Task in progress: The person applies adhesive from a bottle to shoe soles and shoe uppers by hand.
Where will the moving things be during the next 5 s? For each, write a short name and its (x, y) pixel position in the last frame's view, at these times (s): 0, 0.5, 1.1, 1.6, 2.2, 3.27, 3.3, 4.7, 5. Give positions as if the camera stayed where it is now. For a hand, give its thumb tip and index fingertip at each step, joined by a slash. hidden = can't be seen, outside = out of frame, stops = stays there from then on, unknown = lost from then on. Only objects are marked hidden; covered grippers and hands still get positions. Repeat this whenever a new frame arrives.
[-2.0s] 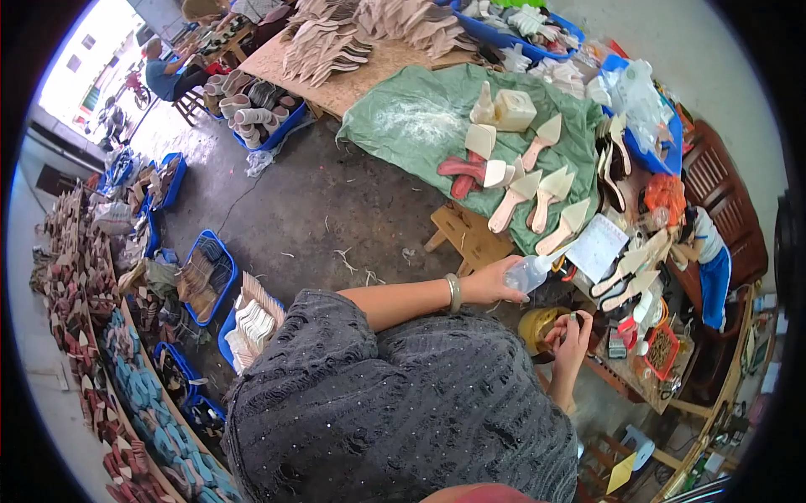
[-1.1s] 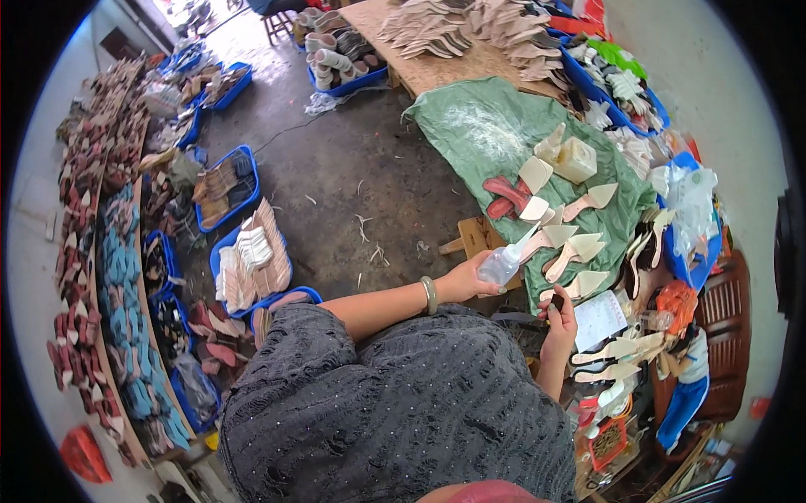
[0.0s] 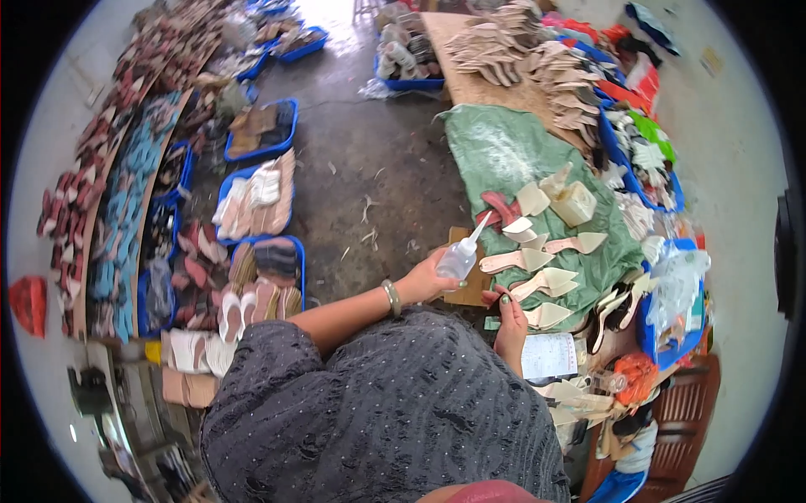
clear plastic glue bottle with nozzle: (458, 258) (420, 271) (441, 276) (541, 314) (564, 372) (553, 424) (553, 424) hidden hidden
dark brown strap: (486, 311) (464, 317) (466, 317) (513, 362) (505, 403) (433, 437) (424, 440) hidden outside
left hand: (460, 284)/(456, 250) (443, 293)/(434, 266) (440, 298)/(434, 269) (508, 320)/(516, 297) (531, 369)/(547, 352) (417, 389)/(409, 382) (411, 391)/(403, 382) outside/(372, 501) outside
right hand: (503, 298)/(494, 288) (492, 295)/(483, 287) (486, 309)/(478, 296) (521, 365)/(521, 351) (505, 423)/(514, 412) (432, 480)/(448, 479) (421, 483)/(437, 484) (235, 459)/(237, 457) (232, 456)/(234, 454)

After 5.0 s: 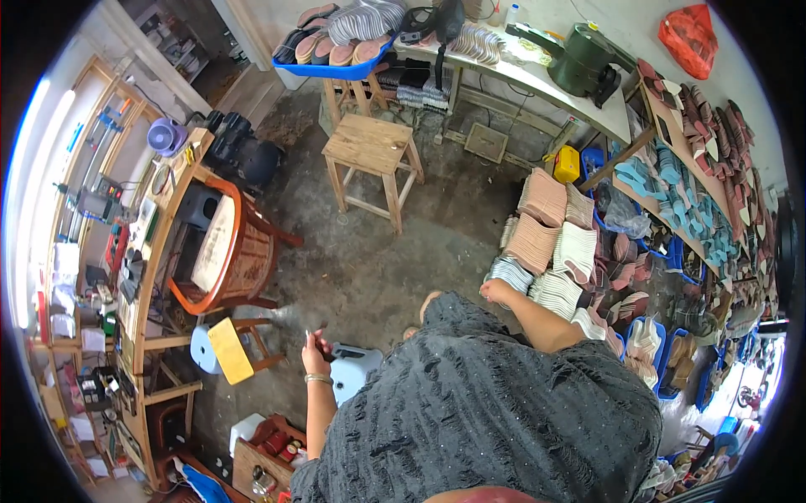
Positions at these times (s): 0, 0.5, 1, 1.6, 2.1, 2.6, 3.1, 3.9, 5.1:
dark brown strap: (327, 353) (311, 263) (278, 200) (259, 133) hidden hidden hidden hidden hidden
blue basket piled with shoe soles: (340, 43) (340, 43) (340, 43) (340, 43) (340, 43) (339, 49) (338, 44) (344, 59) (346, 52)
left hand: (308, 332)/(320, 334) (287, 237)/(293, 235) (267, 178)/(269, 177) (257, 110)/(265, 112) (244, 65)/(247, 68) (287, 56)/(291, 61) (294, 47)/(300, 52) (309, 44)/(311, 50) (309, 35)/(314, 40)
right hand: (480, 294)/(479, 294) (425, 216)/(426, 216) (407, 192)/(409, 196) (381, 179)/(385, 182) (400, 91)/(397, 96) (402, 72)/(401, 76) (389, 71)/(386, 78) (397, 74)/(404, 77) (392, 81)/(393, 85)

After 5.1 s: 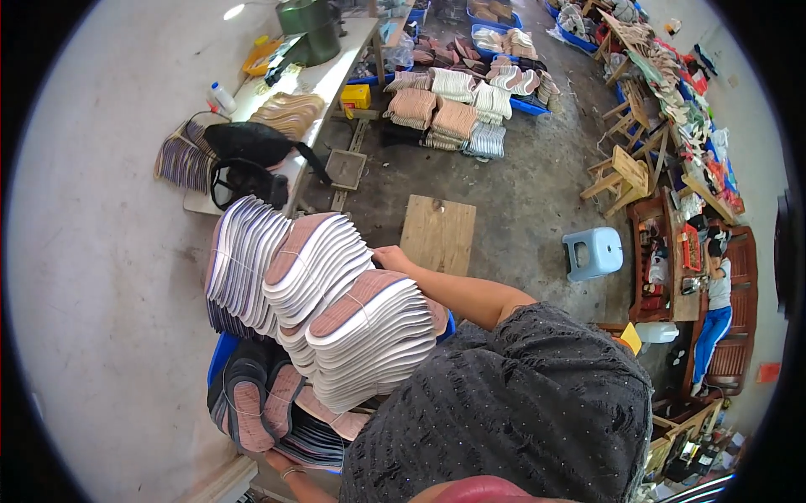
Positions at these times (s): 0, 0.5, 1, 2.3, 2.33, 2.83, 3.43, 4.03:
blue basket piled with shoe soles: (321, 346) (481, 298) (543, 187) (590, 109) (594, 109) (609, 111) (631, 137) (639, 152)
left hand: (264, 438)/(268, 427) (316, 412)/(314, 393) (387, 166)/(390, 160) (521, 63)/(522, 63) (527, 61)/(528, 61) (549, 58)/(552, 59) (604, 83)/(601, 86) (632, 99)/(629, 101)
right hand: (370, 252)/(367, 255) (535, 216)/(527, 217) (625, 209)/(619, 202) (646, 161)/(642, 156) (647, 160)/(644, 155) (658, 164)/(655, 160) (655, 194)/(653, 192) (654, 200)/(653, 199)

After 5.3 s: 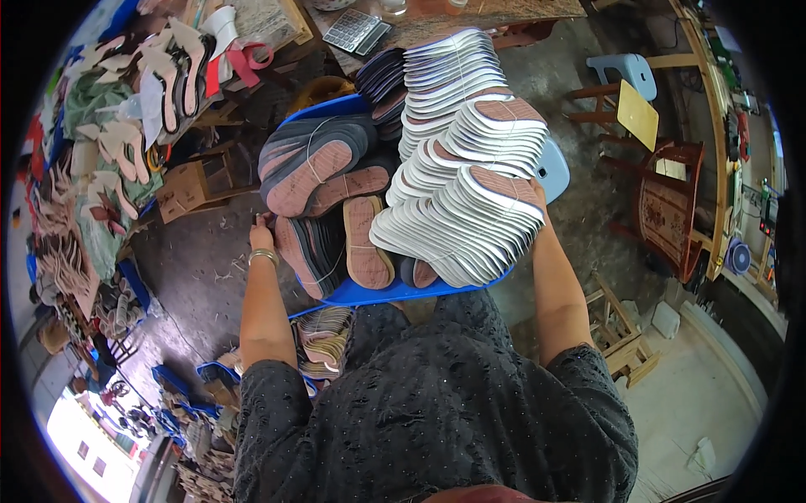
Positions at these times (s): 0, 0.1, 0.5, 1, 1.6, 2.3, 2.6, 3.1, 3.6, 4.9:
dark brown strap: hidden hidden (286, 342) (321, 346) (364, 349) (430, 402) (408, 427) (320, 445) (286, 445) (142, 381)
blue basket piled with shoe soles: (397, 182) (397, 180) (387, 201) stops
left hand: (258, 215)/(266, 218) (247, 229)/(256, 228) (295, 341)/(299, 342) (376, 333)/(380, 326) (379, 352)/(382, 351) (431, 410)/(436, 400) (434, 426)/(441, 419) (368, 437)/(374, 430) (342, 443)/(345, 437) (201, 412)/(204, 408)
right hand: (523, 177)/(516, 174) (526, 176)/(520, 173) (534, 172)/(529, 174) (521, 176)/(515, 175) (522, 251)/(519, 245) (408, 405)/(405, 401) (352, 434)/(340, 430) (237, 452)/(238, 454) (191, 434)/(202, 441) (75, 333)/(78, 337)

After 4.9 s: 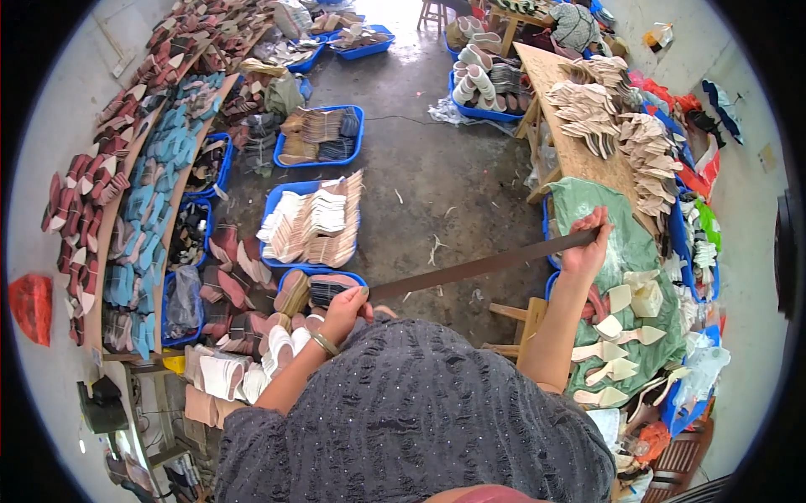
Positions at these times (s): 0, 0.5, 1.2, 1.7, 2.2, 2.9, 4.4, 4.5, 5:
dark brown strap: (479, 267) (507, 219) (461, 112) (421, 87) (457, 87) (450, 99) (315, 172) (312, 171) (308, 164)
left hand: (364, 289)/(369, 302) (403, 212)/(405, 222) (380, 131)/(382, 134) (357, 163)/(358, 168) (395, 156)/(394, 161) (412, 170)/(414, 174) (333, 250)/(339, 250) (331, 252)/(336, 253) (322, 256)/(325, 257)
right hand: (612, 227)/(603, 210) (636, 216)/(630, 198) (577, 86)/(567, 76) (488, 18)/(474, 15) (512, 25)/(500, 21) (488, 22)/(476, 21) (296, 100)/(291, 110) (294, 98)/(288, 108) (299, 83)/(290, 92)

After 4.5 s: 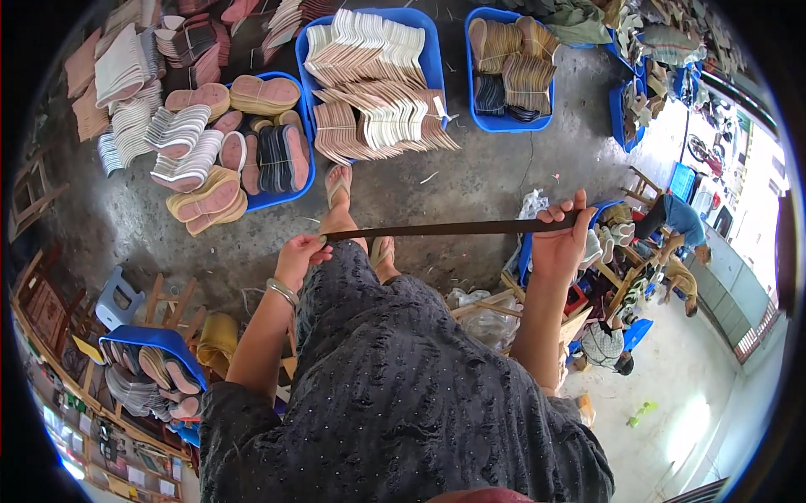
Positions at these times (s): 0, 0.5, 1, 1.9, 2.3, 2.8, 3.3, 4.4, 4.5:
dark brown strap: (447, 228) (459, 231) (484, 264) (530, 387) (519, 384) (512, 349) (543, 397) (496, 382) (519, 388)
left hand: (320, 238)/(322, 242) (310, 231)/(311, 238) (332, 262)/(336, 259) (496, 369)/(499, 359) (464, 376)/(468, 368) (388, 362)/(392, 357) (466, 377)/(460, 368) (523, 383)/(533, 357) (519, 393)/(529, 360)
right hand: (594, 213)/(581, 193) (616, 230)/(608, 207) (628, 268)/(622, 253) (589, 378)/(570, 379) (620, 380)/(605, 385) (658, 355)/(653, 360) (593, 395)/(575, 398) (550, 369)/(549, 367) (521, 393)/(523, 394)

